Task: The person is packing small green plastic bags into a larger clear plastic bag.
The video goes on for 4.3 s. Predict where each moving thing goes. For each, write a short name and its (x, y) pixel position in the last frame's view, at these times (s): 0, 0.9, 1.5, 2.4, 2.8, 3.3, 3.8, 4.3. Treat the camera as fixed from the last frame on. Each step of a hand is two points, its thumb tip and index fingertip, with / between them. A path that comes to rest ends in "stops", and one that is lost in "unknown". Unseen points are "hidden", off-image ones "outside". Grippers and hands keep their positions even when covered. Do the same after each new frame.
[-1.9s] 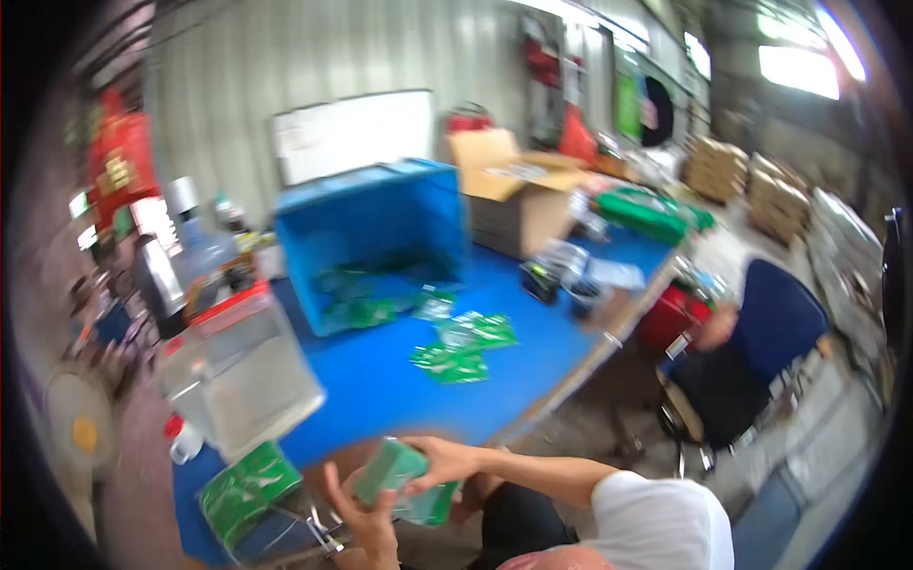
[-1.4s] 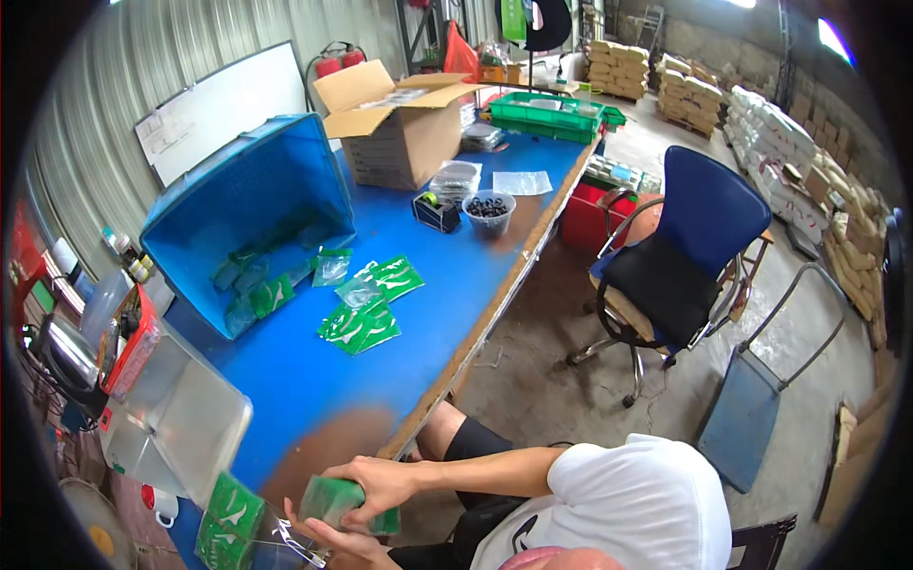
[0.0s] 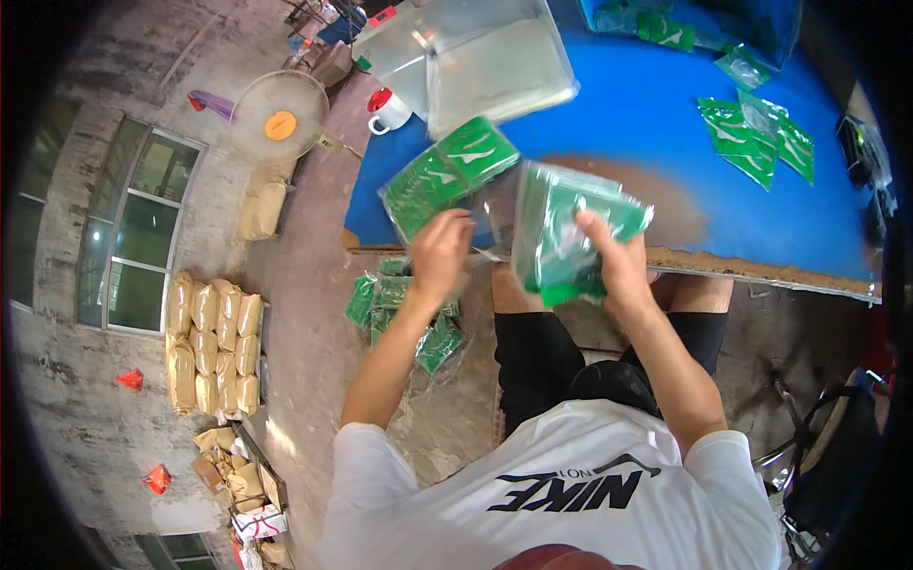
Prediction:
stack of small green bags: (571, 232) (531, 234) (495, 209) (508, 211) (511, 223) (531, 230) (540, 228) (539, 219)
large clear plastic bag: (449, 188) (476, 186) (528, 200) (521, 197) (532, 205) (551, 207) (562, 211) (570, 207)
left hand: (470, 226)/(468, 223) (495, 183)/(484, 183) (513, 151)/(503, 151) (475, 182)/(478, 167) (487, 206)/(473, 179) (505, 173)/(492, 161) (524, 170)/(523, 151) (523, 189)/(504, 149)
right hand: (582, 214)/(583, 196) (518, 214)/(527, 217) (467, 144)/(475, 155) (533, 150)/(503, 163) (520, 160)/(486, 180) (575, 153)/(587, 183) (580, 149)/(597, 184) (585, 227)/(595, 216)

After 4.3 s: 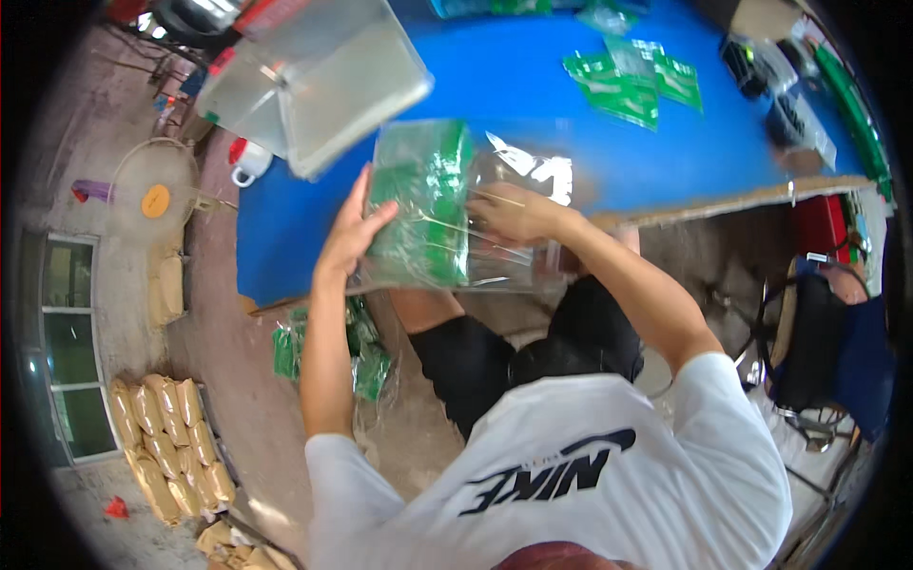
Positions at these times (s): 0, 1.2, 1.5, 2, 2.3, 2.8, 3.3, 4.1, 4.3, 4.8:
large clear plastic bag: (449, 207) (354, 219) stops
pile of loose green bags: (632, 81) (632, 81) (632, 81) (632, 81) (632, 81) (537, 147) (534, 154) (535, 152) (535, 149) (533, 140)
left hand: (396, 203)/(369, 167) (418, 125)/(390, 85) outside (446, 1)/(401, 3) (512, 30)/(470, 3) (542, 117)/(528, 78) (536, 192)/(517, 112) (544, 185)/(518, 107) unknown
right hand: (470, 222)/(477, 207) (528, 58)/(554, 26) outside outside (688, 53)/(706, 54) (595, 128)/(602, 107) (597, 34)/(624, 26) (594, 76)/(595, 59) (584, 38)/(592, 28) outside

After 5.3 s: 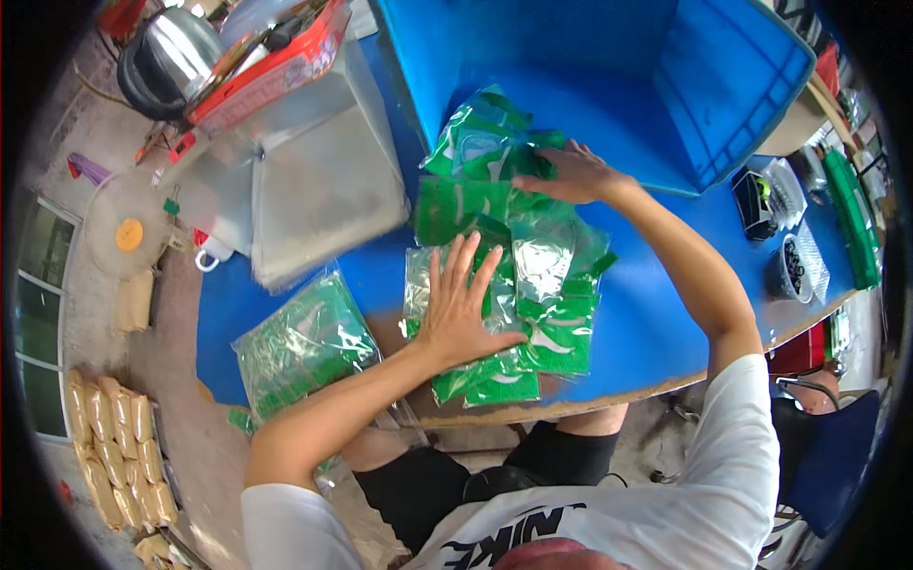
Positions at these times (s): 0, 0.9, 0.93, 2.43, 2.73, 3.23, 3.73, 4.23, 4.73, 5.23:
large clear plastic bag: (308, 353) (308, 353) (308, 353) (308, 353) (308, 353) (308, 353) (315, 378) (285, 397) stops
pile of loose green bags: (511, 278) (533, 291) (530, 286) (520, 353) (527, 345) (531, 378) stops
stack of small green bags: hidden hidden hidden hidden hidden (669, 387) (309, 321) (350, 399) (419, 407) (408, 408)
left hand: (520, 338)/(495, 245) (559, 370)/(493, 291) (564, 384)/(508, 307) (573, 355)/(520, 282) (574, 328)/(519, 261) (540, 426)/(528, 369) (302, 336)/(296, 324) (349, 413)/(347, 396) (427, 434)/(420, 414) (429, 441)/(420, 412)
right hand: (519, 186)/(544, 148) (521, 195)/(542, 157) (517, 194)/(540, 156) (583, 369)/(610, 325) (587, 405)/(583, 383) (682, 410)/(675, 389) (420, 317)/(428, 270) (470, 370)/(468, 321) (464, 379)/(473, 353) (500, 407)/(505, 368)

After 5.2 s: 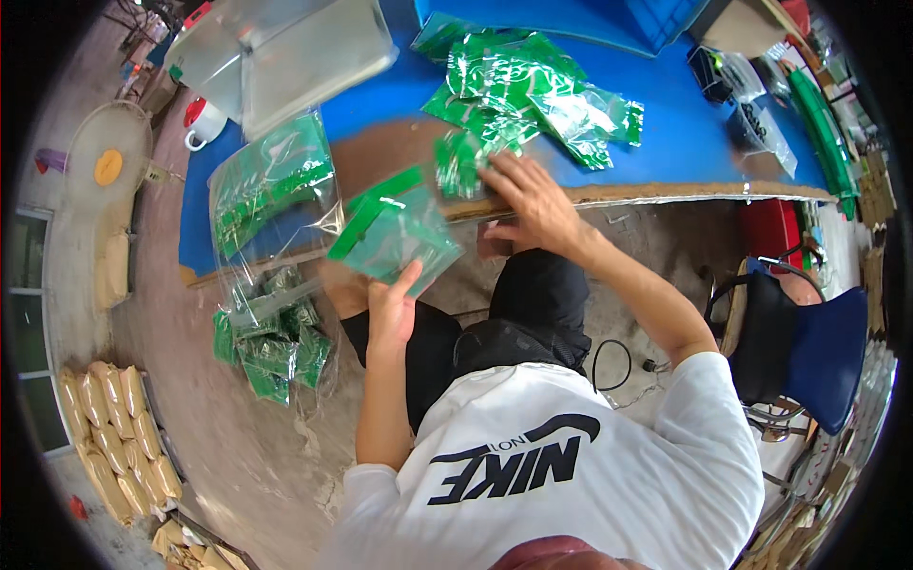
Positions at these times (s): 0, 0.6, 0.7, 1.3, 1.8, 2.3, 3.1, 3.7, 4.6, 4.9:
stack of small green bags: (395, 232) (405, 262) (416, 280) (399, 231) (449, 236) (425, 229) (415, 245) (432, 239) (412, 135) (430, 136)
left hand: (419, 264)/(407, 240) (424, 288)/(403, 264) (421, 299)/(409, 283) (417, 263)/(399, 239) (435, 250)/(449, 235) (448, 265)/(428, 233) (423, 269)/(415, 247) (425, 260)/(433, 240) (433, 191)/(404, 145) (446, 175)/(409, 126)
right hand: (489, 211)/(491, 165) (425, 172)/(437, 127) (432, 216)/(426, 173) (515, 170)/(546, 132) (514, 243)/(475, 237) (504, 163)/(515, 103) (491, 166)/(487, 131) (474, 272)/(457, 238) (439, 182)/(452, 112) (445, 171)/(465, 127)

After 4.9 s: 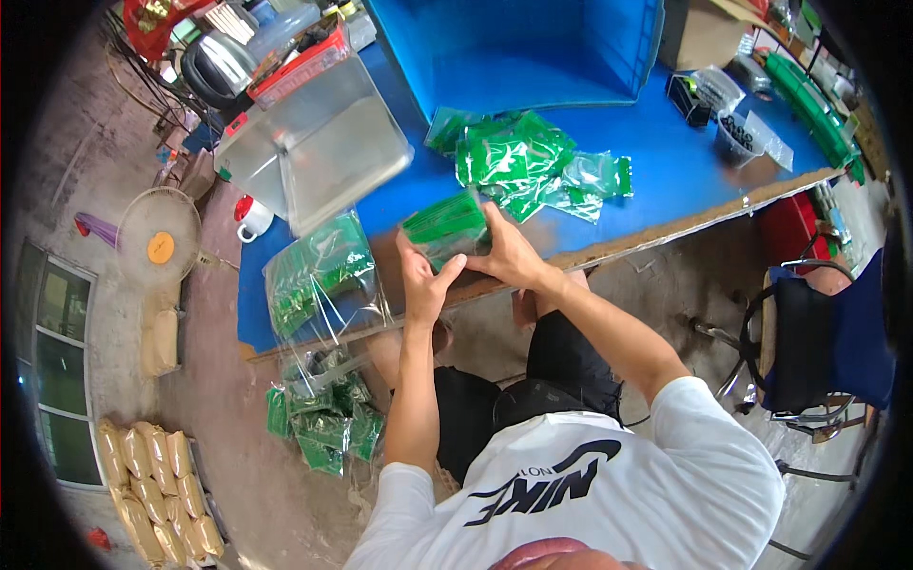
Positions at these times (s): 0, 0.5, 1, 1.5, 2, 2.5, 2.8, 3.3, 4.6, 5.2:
stack of small green bags: (447, 231) (454, 269) (430, 332) (460, 319) (447, 318) (429, 332) (429, 331) (442, 346) (511, 362) (432, 337)
left hand: (464, 261)/(428, 225) (468, 297)/(458, 275) (432, 348)/(435, 331) (462, 343)/(455, 323) (452, 345)/(449, 322) (445, 363)/(432, 336) (441, 351)/(430, 328) (449, 375)/(442, 348) (479, 372)/(482, 348) (435, 374)/(435, 349)
right hand: (464, 258)/(475, 218) (470, 280)/(469, 242) (492, 284)/(487, 232) (483, 232)/(501, 183) (475, 252)/(480, 251) (469, 304)/(477, 284) (477, 341)/(469, 301) (482, 303)/(464, 269) (505, 320)/(498, 306) (484, 242)/(482, 197)

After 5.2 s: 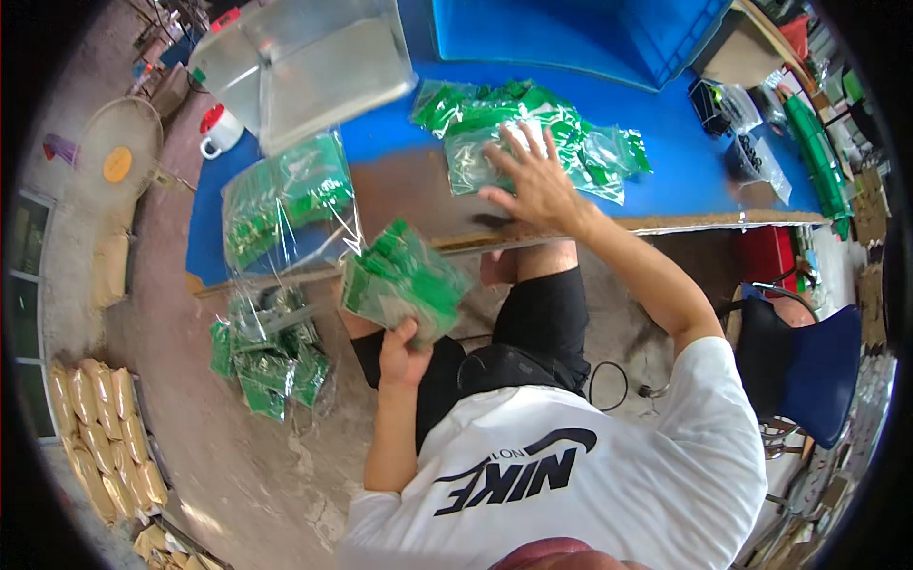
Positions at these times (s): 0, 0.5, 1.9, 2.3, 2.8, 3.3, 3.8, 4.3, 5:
stack of small green bags: (407, 282) (421, 283) (425, 277) (426, 277) (406, 295) (416, 283) (424, 275) (410, 277) (411, 268)
left hand: (406, 325)/(407, 296) (426, 317)/(424, 287) (450, 329)/(440, 297) (420, 302)/(425, 278) (413, 328)/(417, 294) (412, 321)/(412, 291) (413, 318)/(421, 289) (411, 314)/(414, 287) (413, 306)/(411, 277)
right hand: (486, 189)/(493, 140) (485, 240)/(494, 176) (484, 135)/(491, 102) (487, 211)/(468, 194) (485, 255)/(474, 217) (478, 211)/(494, 158) (487, 244)/(496, 221) (471, 294)/(459, 243) (461, 195)/(469, 188)

